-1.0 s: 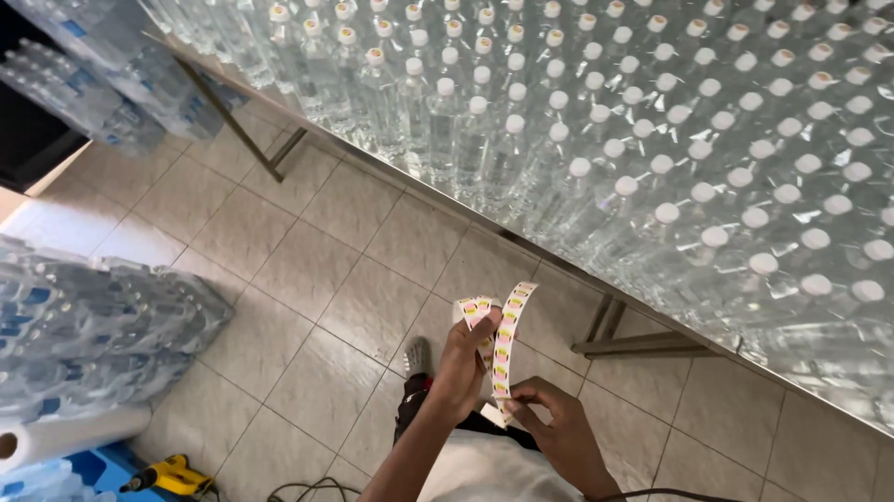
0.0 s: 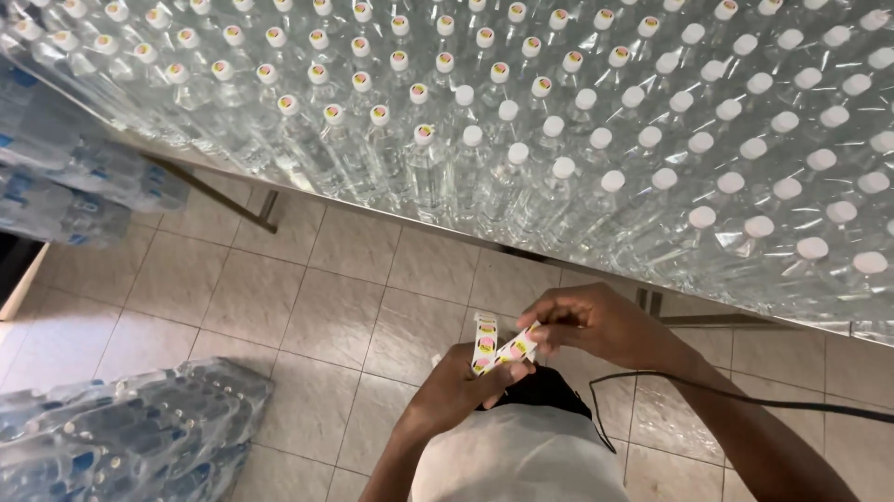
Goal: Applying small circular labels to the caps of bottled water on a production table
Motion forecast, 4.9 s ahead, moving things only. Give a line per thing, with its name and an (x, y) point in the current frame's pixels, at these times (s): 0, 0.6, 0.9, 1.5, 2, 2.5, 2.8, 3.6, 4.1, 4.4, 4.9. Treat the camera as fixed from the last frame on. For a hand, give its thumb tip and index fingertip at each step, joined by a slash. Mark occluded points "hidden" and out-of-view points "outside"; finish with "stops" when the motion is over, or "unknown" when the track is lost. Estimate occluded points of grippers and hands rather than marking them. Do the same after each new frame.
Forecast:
white strip of round pink and yellow labels: (496, 351) (530, 290) (552, 268) (535, 255) (489, 235) (423, 217) (403, 220) (443, 224) (490, 226) (497, 234) (484, 224)
left hand: (523, 365)/(521, 383) (554, 304)/(526, 319) (580, 288)/(561, 302) (558, 241)/(545, 245) (520, 237)/(520, 238) (458, 226)/(465, 235) (440, 232)/(424, 254) (481, 237)/(486, 240) (527, 236)/(522, 249) (537, 240)/(521, 256) (523, 238)/(531, 233)
right hand: (534, 340)/(518, 328) (567, 312)/(553, 298) (594, 292)/(581, 289) (623, 250)/(626, 233) (536, 244)/(552, 210) (471, 234)/(495, 200) (453, 245)/(458, 221) (497, 236)/(518, 191) (543, 236)/(562, 196) (566, 235)/(586, 198) (540, 228)/(559, 183)

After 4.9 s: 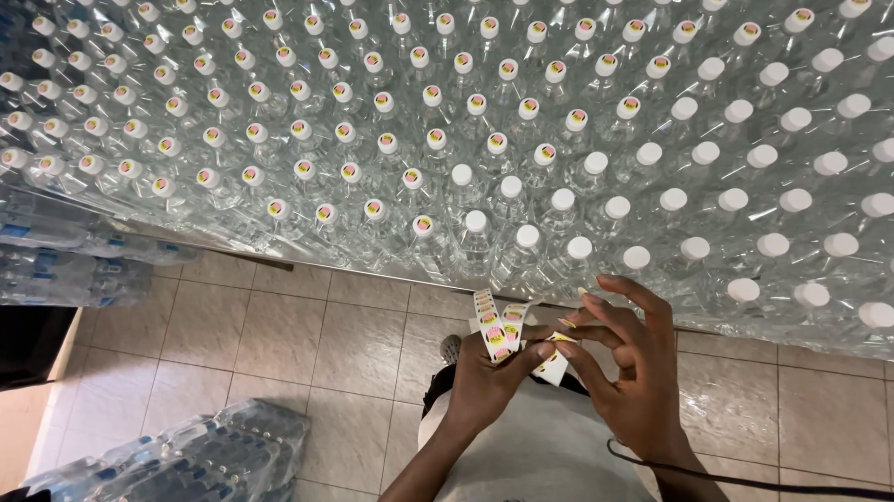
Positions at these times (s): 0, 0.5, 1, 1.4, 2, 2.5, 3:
white strip of round pink and yellow labels: (504, 336) (484, 335) (457, 358) (409, 374) (383, 356) (375, 357) (396, 352)
left hand: (549, 343)/(557, 331) (539, 347)/(533, 355) (481, 355)/(468, 380) (425, 361)/(417, 389) (395, 348)/(404, 369) (391, 348)/(378, 375) (414, 342)/(401, 370)
right hand: (568, 345)/(584, 299) (553, 349)/(570, 308) (543, 264)/(566, 225) (469, 165)/(477, 132) (460, 158)/(460, 130) (483, 215)/(487, 180) (482, 210)/(473, 191)

